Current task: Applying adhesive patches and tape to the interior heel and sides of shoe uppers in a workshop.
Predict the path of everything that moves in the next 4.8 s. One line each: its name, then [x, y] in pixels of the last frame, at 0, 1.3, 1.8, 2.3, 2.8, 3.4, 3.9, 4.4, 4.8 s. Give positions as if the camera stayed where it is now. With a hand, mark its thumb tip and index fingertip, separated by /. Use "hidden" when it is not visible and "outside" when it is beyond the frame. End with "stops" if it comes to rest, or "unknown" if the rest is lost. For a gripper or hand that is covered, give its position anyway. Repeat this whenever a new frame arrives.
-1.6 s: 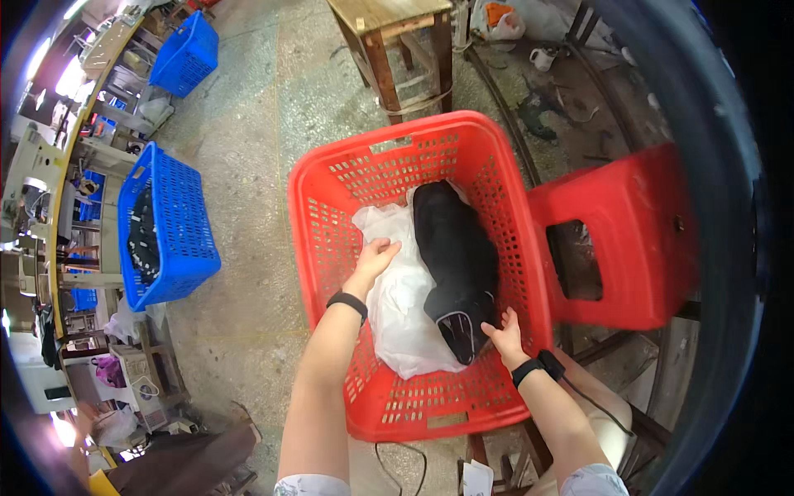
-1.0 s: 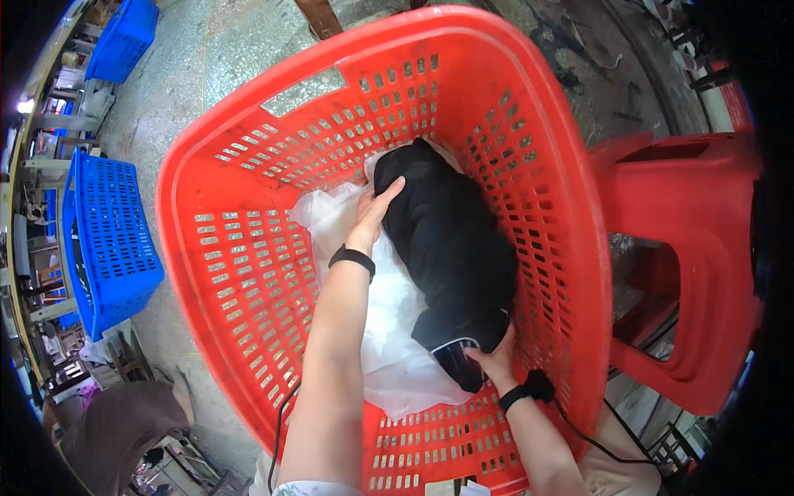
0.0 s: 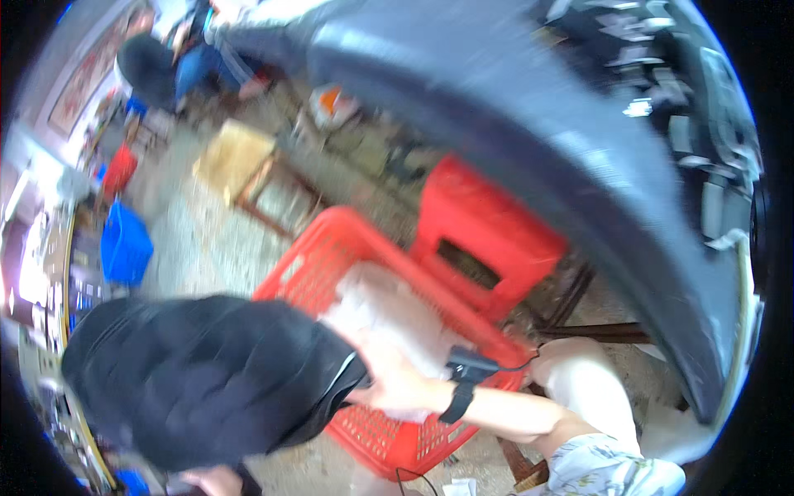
bundle of black shoe uppers: [211, 378] [672, 58] hidden [683, 24] [690, 36] [683, 21] stops
left hand: [168, 433]/[168, 413] [649, 8]/[643, 21] unknown
right hand: [345, 389]/[337, 326] [714, 82]/[708, 105] unknown

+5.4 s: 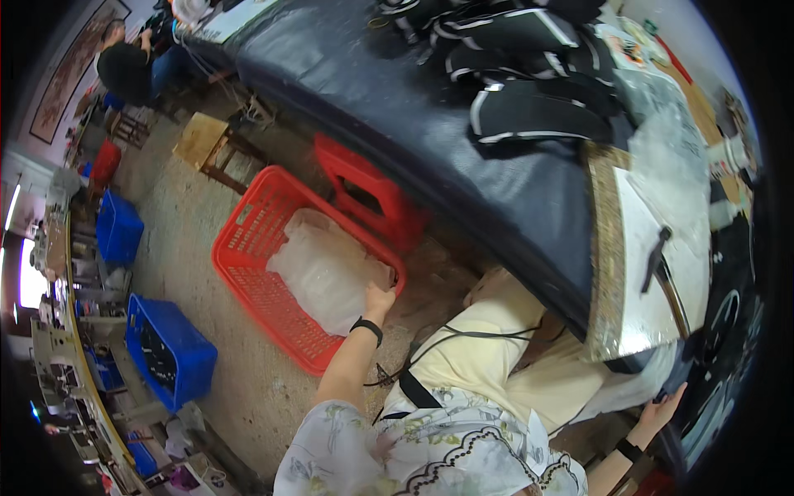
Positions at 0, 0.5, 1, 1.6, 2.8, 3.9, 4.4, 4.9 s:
red plastic basket: [308, 267] [332, 274] [375, 239] [472, 283] stops
wooden-handled hammer: [667, 283] [667, 283] [667, 283] [667, 283] [716, 262] [703, 296] stops
left hand: [401, 287]/[381, 277] [419, 304]/[415, 290] [418, 254]/[421, 251] unknown
right hand: [688, 388]/[682, 386] [676, 362]/[674, 357] [685, 412]/[689, 422] unknown

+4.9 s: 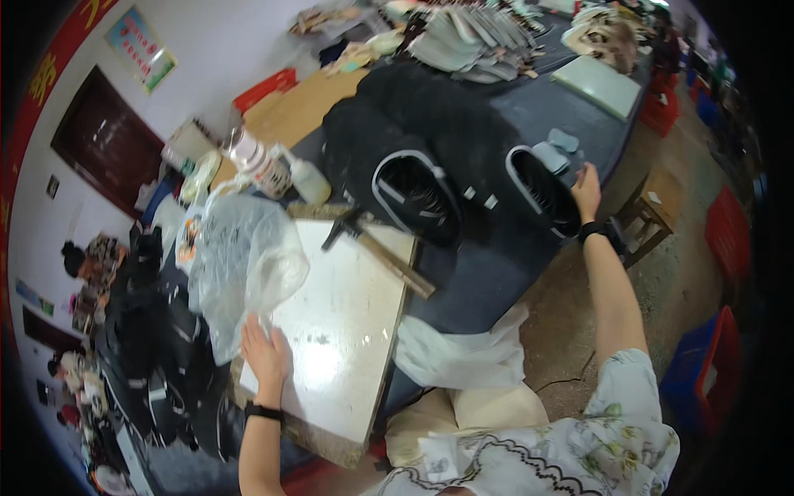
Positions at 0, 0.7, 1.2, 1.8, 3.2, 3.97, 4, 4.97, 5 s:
gray adhesive heel patch: [579, 177] [395, 343] [361, 366] [370, 357] [398, 344] [369, 352] [372, 352] [392, 372] [395, 373]
left hand: [276, 334]/[251, 319] [373, 361]/[369, 345] [366, 387]/[365, 378] [370, 381]/[368, 369] [326, 355]/[315, 345] [348, 358]/[349, 357] [351, 359]/[351, 356] [361, 372]/[355, 362] [367, 373]/[362, 364]
right hand: [579, 171]/[581, 163] [395, 360]/[387, 355] [377, 368]/[381, 377] [383, 365]/[387, 371] [415, 342]/[417, 350] [435, 301]/[433, 288] [412, 319]/[407, 310] [400, 371]/[402, 376] [399, 373]/[401, 379]

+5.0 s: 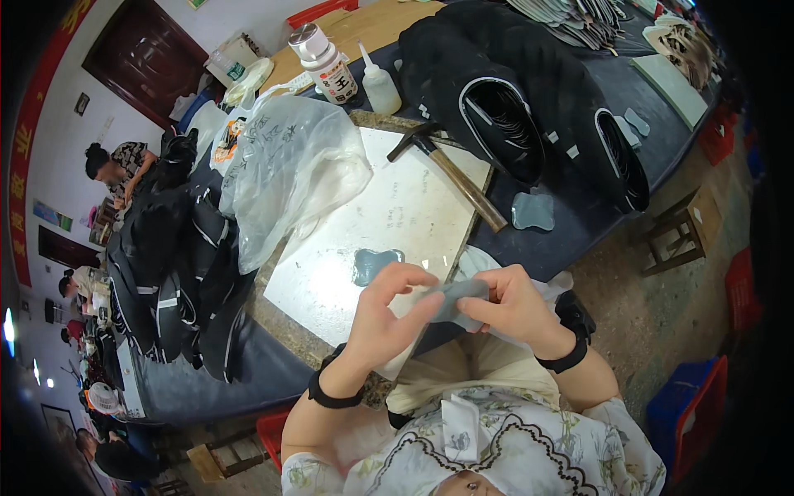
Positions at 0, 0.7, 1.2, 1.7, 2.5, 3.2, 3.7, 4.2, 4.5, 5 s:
gray adhesive heel patch: [457, 301] [530, 270] [583, 259] [392, 287] [402, 299] [398, 302] [391, 311] [388, 330] [397, 333] [421, 330]
black shoe upper with gray trim: hidden [470, 86] [432, 40] [327, 300] [332, 295] [332, 292] [331, 296] [343, 300] [355, 296] [360, 293]
left hand: [426, 296]/[423, 285] [398, 241]/[399, 246] [402, 52]/[399, 49] [362, 297]/[359, 272] [386, 331]/[385, 288] [317, 321]/[374, 294] [366, 317]/[374, 305] [353, 337]/[364, 313] [367, 336]/[376, 318] [406, 339]/[409, 327]
right hand: [463, 302]/[461, 309] [536, 280]/[532, 284] [592, 254]/[585, 256] [415, 270]/[416, 277] [407, 288]/[411, 298] [405, 296]/[410, 302] [405, 298]/[409, 302] [411, 303]/[425, 308] [419, 316]/[433, 317] [435, 312]/[441, 294]

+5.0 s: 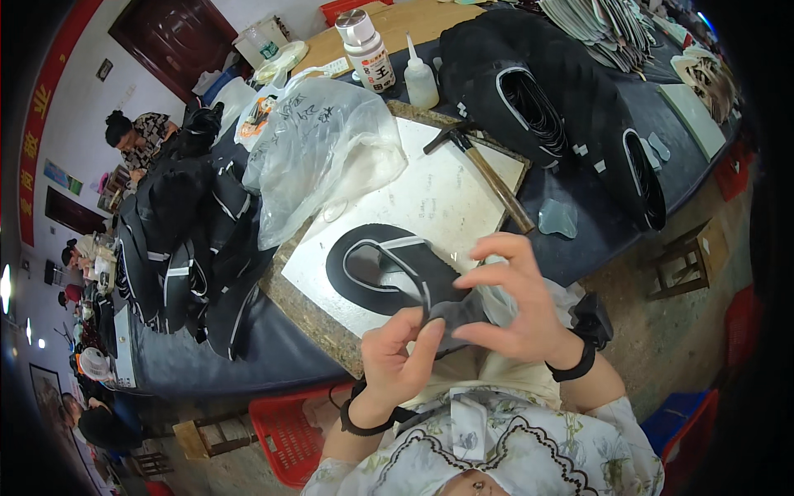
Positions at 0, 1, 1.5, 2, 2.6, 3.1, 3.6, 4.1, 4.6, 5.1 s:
gray adhesive heel patch: [454, 317] [439, 320] [441, 335] [445, 339] [450, 336] [459, 342] [451, 341] [435, 306] [445, 317] [476, 279]
black shoe upper with gray trim: [397, 275] [406, 262] [408, 272] [414, 271] [419, 264] [431, 268] [428, 267] [403, 254] [419, 258] [432, 260]
left hand: [436, 326]/[440, 314] [414, 328]/[417, 318] [422, 338]/[415, 302] [421, 339]/[417, 324] [423, 331]/[417, 326] [426, 339]/[410, 320] [422, 323]/[392, 281] [396, 299]/[403, 275] [413, 303]/[419, 278] [405, 311]/[417, 315]
right hand: [471, 300]/[480, 282] [468, 310]/[469, 285] [467, 330]/[459, 294] [473, 333]/[466, 311] [473, 326]/[468, 305] [484, 313]/[489, 292] [470, 315]/[465, 278] [474, 313]/[473, 319] [481, 311]/[485, 313] [500, 286]/[483, 266]

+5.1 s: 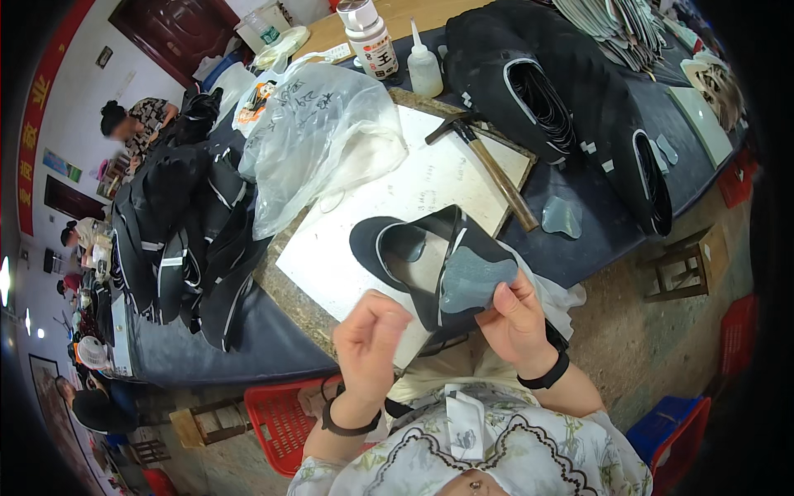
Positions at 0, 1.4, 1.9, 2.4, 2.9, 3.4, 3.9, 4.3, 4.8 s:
gray adhesive heel patch: [474, 280] [433, 300] [432, 300] [266, 251] hidden hidden hidden hidden hidden
blue-gray adhesive heel patch: [562, 217] [562, 217] [562, 217] [562, 217] [562, 217] [563, 217] [563, 217] [547, 227] [465, 233]
black shoe upper with gray trim: [428, 263] [412, 267] [410, 264] [299, 279] [285, 222] [292, 206] stops
black shoe upper with gray trim: hidden hidden hidden hidden [645, 165] [537, 107] [319, 214] [376, 237] [367, 242]
left hand: [399, 312]/[411, 315] [400, 309]/[418, 294] [413, 304]/[425, 291] [311, 336]/[296, 317] [308, 263]/[296, 242] [420, 250]/[412, 201] [361, 237]/[351, 222] [417, 262]/[415, 239] [472, 267]/[486, 251]
right hand: [499, 289]/[483, 267] [443, 328]/[432, 297] [445, 328]/[432, 305] [429, 373]/[420, 343] [578, 195]/[581, 178] [543, 189]/[535, 178] [567, 195]/[570, 179] [556, 227]/[561, 220] [496, 261]/[493, 260]

